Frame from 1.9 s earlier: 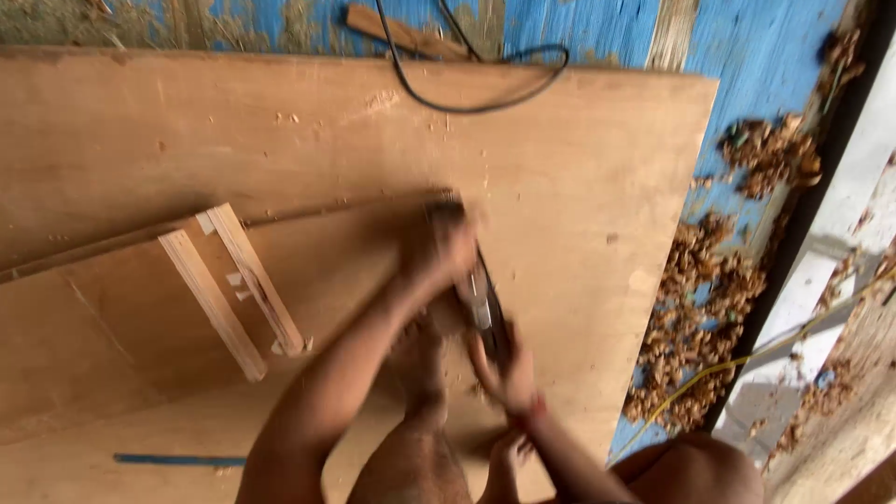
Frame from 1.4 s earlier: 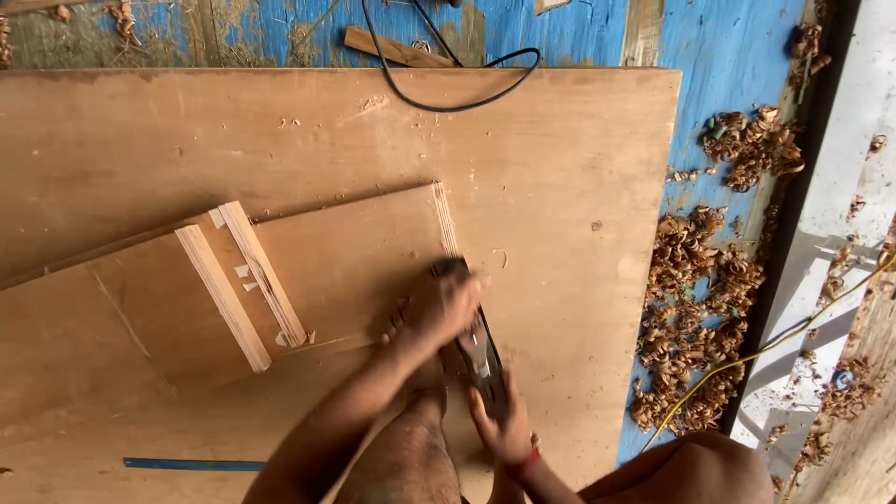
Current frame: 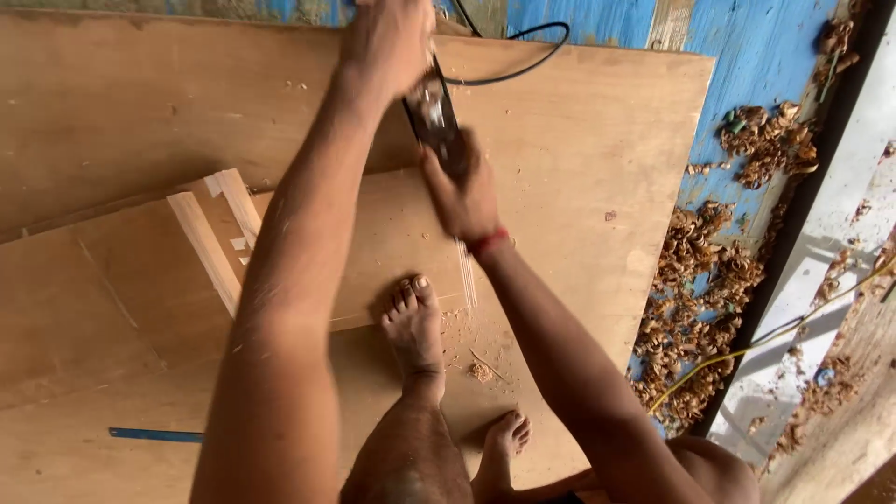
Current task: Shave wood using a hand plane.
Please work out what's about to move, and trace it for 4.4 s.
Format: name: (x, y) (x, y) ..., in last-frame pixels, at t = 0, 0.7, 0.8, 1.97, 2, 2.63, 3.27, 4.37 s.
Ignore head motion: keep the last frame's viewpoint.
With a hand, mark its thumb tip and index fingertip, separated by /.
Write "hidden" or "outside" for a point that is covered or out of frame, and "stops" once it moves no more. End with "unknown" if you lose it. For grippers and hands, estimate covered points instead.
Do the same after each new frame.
metal hand plane: (427, 98) (463, 213) (457, 173) (430, 70) (431, 80) (494, 369) (421, 99) (407, 79)
right hand: (425, 151)/(439, 144) (454, 275)/(468, 264) (445, 232)/(464, 222) (426, 107)/(442, 97) (428, 122)/(444, 111) (493, 416)/(503, 398) (421, 146)/(445, 135) (406, 125)/(426, 110)

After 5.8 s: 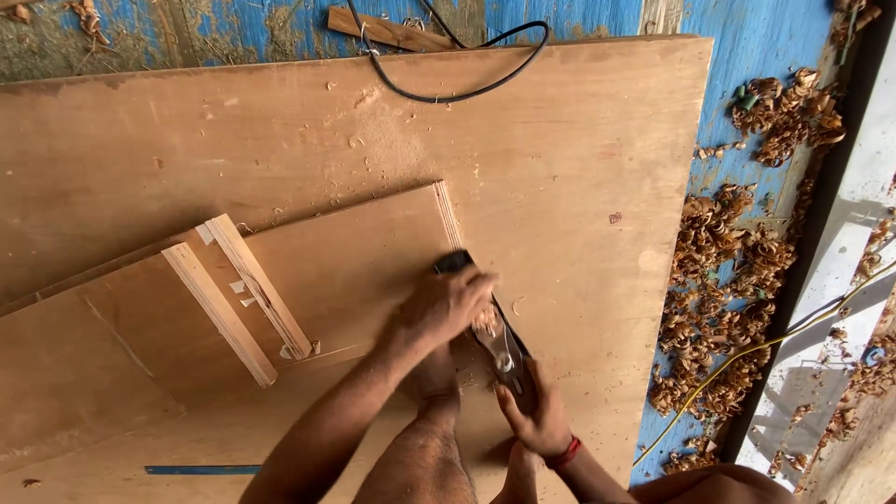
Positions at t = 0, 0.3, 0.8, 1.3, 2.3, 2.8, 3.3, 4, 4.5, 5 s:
metal hand plane: (494, 339) (400, 123) (549, 254) (569, 285) stops
left hand: (491, 296)/(491, 280) (382, 46)/(378, 34) (472, 244)/(454, 193) (477, 247)/(466, 197) (474, 289)/(459, 235) (472, 278)/(461, 227) (471, 289)/(460, 238) (470, 301)/(461, 254) (456, 353)/(470, 316) (477, 322)/(462, 265)
right hand: (500, 394)/(511, 370) (403, 172)/(425, 157) (565, 311)/(572, 294) (583, 340)/(591, 323) (583, 343)/(592, 327) (582, 343)/(592, 327) (578, 345)/(589, 325) (581, 345)/(592, 327) stops

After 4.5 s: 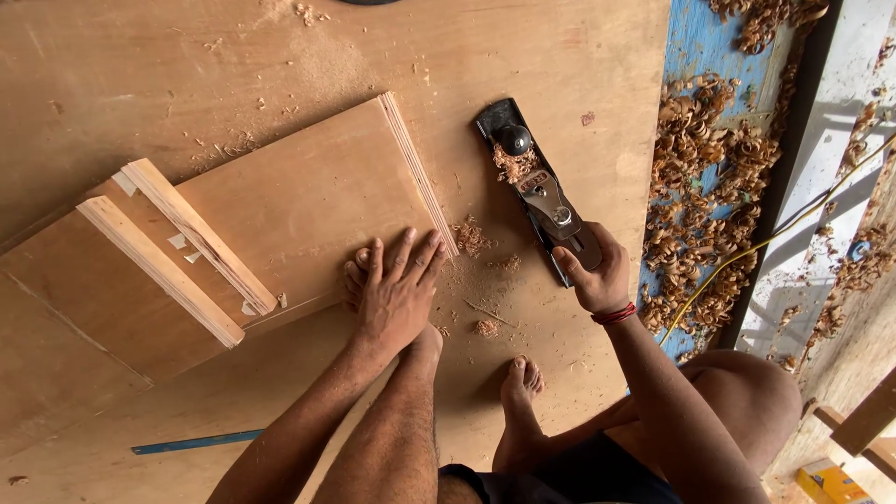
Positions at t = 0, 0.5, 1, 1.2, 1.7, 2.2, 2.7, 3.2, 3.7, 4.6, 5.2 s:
metal hand plane: (536, 189) (534, 186) (532, 184) (530, 184) (533, 187) (523, 181) (523, 184) (546, 214) (554, 174) (564, 128) (564, 128)
flat plywood board: (301, 207) (301, 207) (301, 207) (301, 207) (301, 207) (301, 207) (301, 207) (301, 207) (301, 207) (230, 45) (215, 57)
left hand: (434, 290)/(440, 248) (448, 251)/(418, 192) (457, 255)/(414, 176) (454, 260)/(409, 180) (408, 127)/(367, 66) (381, 112)/(371, 68) (358, 284)/(331, 240) outside/(403, 450) (405, 405)/(405, 352) (443, 162)/(456, 122) (459, 145)/(427, 146)
right hand: (556, 251)/(568, 232) (555, 251)/(568, 234) (554, 247)/(566, 231) (553, 249)/(567, 233) (553, 246)/(565, 228) (540, 247)/(534, 239) (542, 259)/(531, 245) (552, 280)/(548, 262) (565, 248)/(568, 207) (572, 343)/(579, 311) (599, 344)/(608, 318)

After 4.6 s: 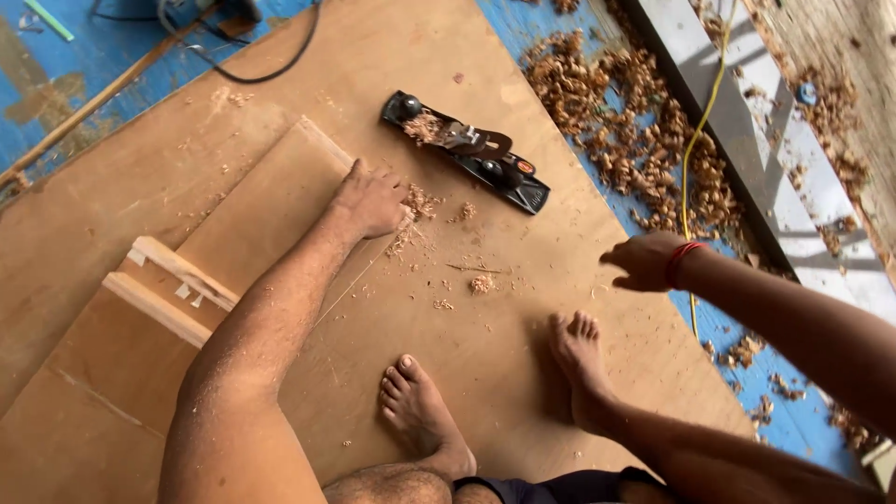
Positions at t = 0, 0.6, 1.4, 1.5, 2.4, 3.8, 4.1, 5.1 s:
flat plywood board: (259, 224) (250, 226) (272, 261) (279, 257) (355, 298) (351, 324) (353, 318) (317, 303)
stack of plywood panels with end strips: (91, 399) (91, 399) (91, 399) (91, 399) (91, 399) (91, 399) (91, 399) outside
left hand: (406, 211)/(402, 188) (406, 192)/(388, 206) (447, 238)/(451, 215) (445, 249)/(458, 212) (399, 189)/(401, 189) (410, 220)/(405, 216) (393, 199)/(377, 202) (227, 363)/(174, 349)
right hand: (613, 284)/(601, 258) (640, 271)/(633, 249) (460, 264)/(450, 259) (438, 272)/(430, 269) (434, 291)/(448, 294) (441, 299)/(446, 290) (441, 304)/(454, 294) (425, 288)/(430, 283)

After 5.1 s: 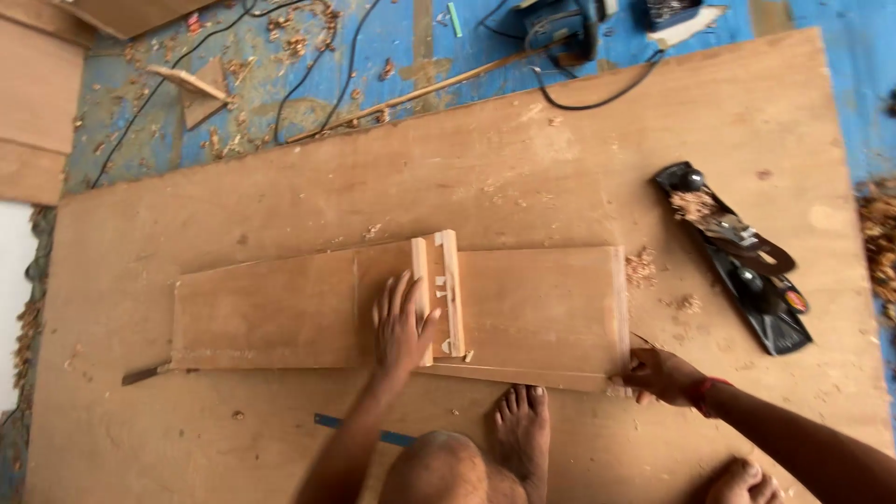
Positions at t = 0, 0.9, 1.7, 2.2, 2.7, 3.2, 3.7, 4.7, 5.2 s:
metal hand plane: (734, 252) (734, 252) (734, 252) (734, 252) (734, 252) (734, 252) (734, 252) (787, 308) (656, 345)
flat plywood board: (511, 315) (544, 291) (501, 326) (544, 279) (433, 422) (432, 339) (440, 358) stops
stack of plywood panels with end strips: (322, 308) (274, 258) (222, 249) (369, 220) stops
left hand: (437, 312)/(418, 278) (331, 298)/(302, 325) (273, 258)/(251, 298) (353, 280)/(326, 287) (282, 375)/(275, 361) (429, 410)/(420, 396) (282, 361)/(268, 362) (526, 271)/(517, 253) (525, 270)/(518, 251)
right hand: (614, 378)/(618, 377) (650, 345)/(650, 335) (672, 347)/(674, 334) (603, 344)/(605, 345) (699, 415)/(693, 435) (699, 310)/(679, 317) (619, 279)/(629, 260) (807, 335)/(842, 298) (665, 366)/(698, 324)

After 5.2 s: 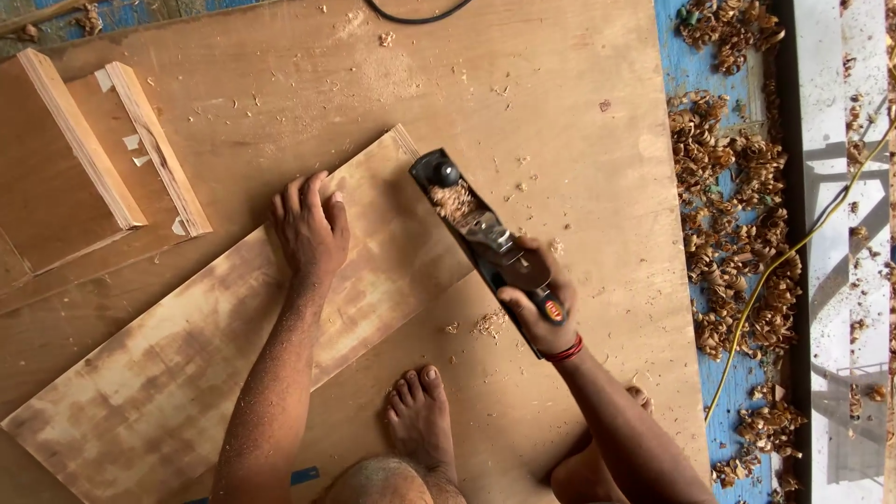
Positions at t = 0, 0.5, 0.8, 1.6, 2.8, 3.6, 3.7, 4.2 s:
metal hand plane: (486, 244) (475, 256) (343, 75) (358, 104) (433, 212) (408, 186) (378, 151) (471, 258)
left hand: (336, 196)/(322, 172) (322, 194)/(310, 172) (324, 197)/(313, 176) (328, 195)/(316, 176) (317, 191)/(312, 176) (324, 200)/(321, 181) stops
right hand: (500, 293)/(526, 240) (495, 308)/(512, 266) (368, 132)/(381, 89) (391, 161)/(400, 119) (463, 252)/(470, 215) (445, 243)/(453, 203) (414, 206)/(421, 167) (499, 314)/(507, 269)

